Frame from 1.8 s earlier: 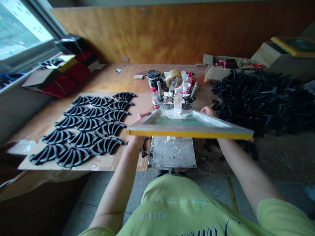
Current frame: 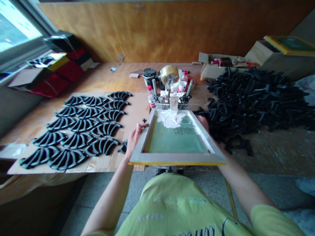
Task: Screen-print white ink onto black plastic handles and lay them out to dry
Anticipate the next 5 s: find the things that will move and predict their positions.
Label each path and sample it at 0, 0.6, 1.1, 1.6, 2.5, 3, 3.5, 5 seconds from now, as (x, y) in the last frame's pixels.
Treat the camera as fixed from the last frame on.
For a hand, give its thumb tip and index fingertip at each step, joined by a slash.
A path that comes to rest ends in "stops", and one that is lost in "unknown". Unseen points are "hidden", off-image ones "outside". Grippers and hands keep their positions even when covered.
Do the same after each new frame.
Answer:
yellow-edged screen printing frame: (174, 136) (172, 139) (173, 140) (179, 109) (175, 106) (175, 106) (174, 130) (175, 138)
small wooden squeegee: (174, 104) (169, 130) (169, 121) (172, 98) stops
black plastic handle: hidden hidden hidden (174, 129) (120, 156) (119, 156) stops
left hand: (141, 125)/(148, 126) (152, 139)/(150, 135) (151, 138)/(150, 134) (137, 107)/(146, 108) (122, 156)/(125, 163) (133, 123)/(137, 126) (137, 119)/(147, 122) (142, 125)/(149, 126)

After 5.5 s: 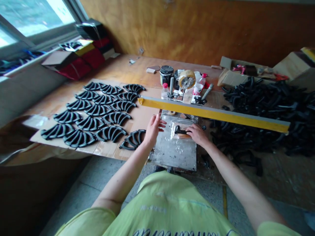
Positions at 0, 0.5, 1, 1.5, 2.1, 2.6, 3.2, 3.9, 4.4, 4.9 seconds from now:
black plastic handle: (181, 131) (177, 149) (166, 146) (120, 155) (119, 151) stops
bunch of black plastic handles: (135, 139) (135, 139) (135, 139) (134, 139) (133, 136) (133, 134) stops
left hand: (161, 116)/(165, 118) (174, 152)/(175, 156) (167, 146)/(169, 152) (119, 153)/(126, 158) (129, 149)/(129, 147) (130, 145)/(130, 144) stops
right hand: (187, 133)/(186, 133) (186, 137)/(184, 137) (169, 150)/(168, 149) (142, 140)/(144, 138) (135, 140)/(136, 135) (138, 137)/(141, 136) (140, 136)/(140, 135) (143, 132)/(144, 131) (140, 135)/(141, 133) (134, 145)/(134, 138)

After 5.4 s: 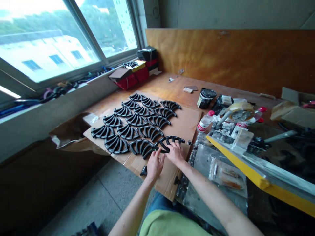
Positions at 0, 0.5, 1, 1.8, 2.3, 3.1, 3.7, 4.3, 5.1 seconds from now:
yellow-edged screen printing frame: (253, 169) (253, 169) (253, 169) (253, 169) (253, 169) (246, 195) (223, 191) (229, 197) (303, 191)
small wooden squeegee: (242, 141) (242, 141) (242, 141) (242, 141) (242, 141) (242, 141) (242, 165) (242, 192) (279, 160)
black plastic handle: (146, 172) (152, 171) (157, 171) (173, 166) (177, 169) stops
bunch of black plastic handles: (168, 143) (189, 115) stops
black plastic handle: hidden hidden hidden (286, 228) (257, 192) hidden hidden hidden (233, 178)
right hand: (166, 153)/(167, 147) (181, 118)/(185, 117) (177, 121)/(180, 115) outside/(270, 221) (258, 198)/(256, 195) unknown

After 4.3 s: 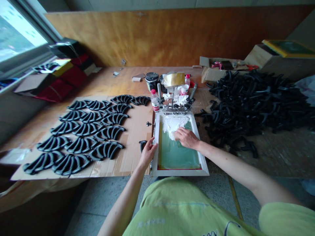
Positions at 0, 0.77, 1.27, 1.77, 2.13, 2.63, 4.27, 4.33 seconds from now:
yellow-edged screen printing frame: (178, 144) (188, 113) (187, 111) (187, 111) (187, 111) (182, 140) hidden (187, 118)
small wooden squeegee: (177, 135) (180, 103) stops
black plastic handle: hidden (180, 132) (141, 145) (139, 150) stops
black plastic handle: hidden hidden hidden (191, 129) (176, 134) hidden hidden (133, 154)
left hand: (158, 143)/(155, 138) (148, 116)/(152, 116) (144, 146)/(146, 153) (141, 138)/(140, 142) (146, 110)/(148, 118) (147, 131)/(153, 131) unknown
right hand: (179, 135)/(177, 136) (186, 130)/(185, 126) (205, 139)/(200, 139) (193, 132)/(191, 128) (176, 137)/(173, 134) (197, 126)/(193, 127) (200, 109)/(199, 105) (197, 115)/(197, 113)

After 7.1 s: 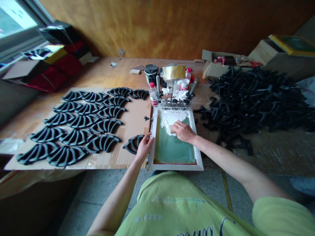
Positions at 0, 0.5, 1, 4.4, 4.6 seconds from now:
yellow-edged screen printing frame: (175, 139) (179, 133) (187, 108) stops
small wooden squeegee: (172, 130) (178, 96) stops
white wiping cloth: hidden hidden hidden (192, 90) (206, 102)
left hand: (154, 138)/(153, 134) (144, 120)/(150, 120) (168, 133)/(170, 135) unknown
right hand: (176, 129)/(175, 131) (191, 99)/(190, 91) (180, 130)/(180, 128) (194, 91)/(193, 91) (212, 98)/(210, 95)

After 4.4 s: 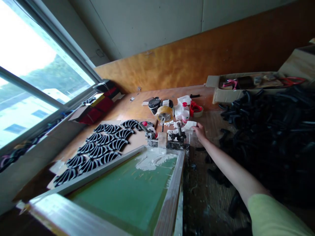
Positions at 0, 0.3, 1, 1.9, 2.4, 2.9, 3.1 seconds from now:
white wiping cloth: (190, 125) (201, 146) (162, 220) (154, 220) (153, 212) (153, 204) (153, 211)
clear plastic bottle with red cap: (149, 128) (149, 128) (149, 128) (148, 132) (139, 127) (116, 189) (130, 214)
right hand: (192, 127)/(192, 126) (206, 143)/(208, 137) (167, 223)/(170, 192) (155, 208)/(167, 192) unknown

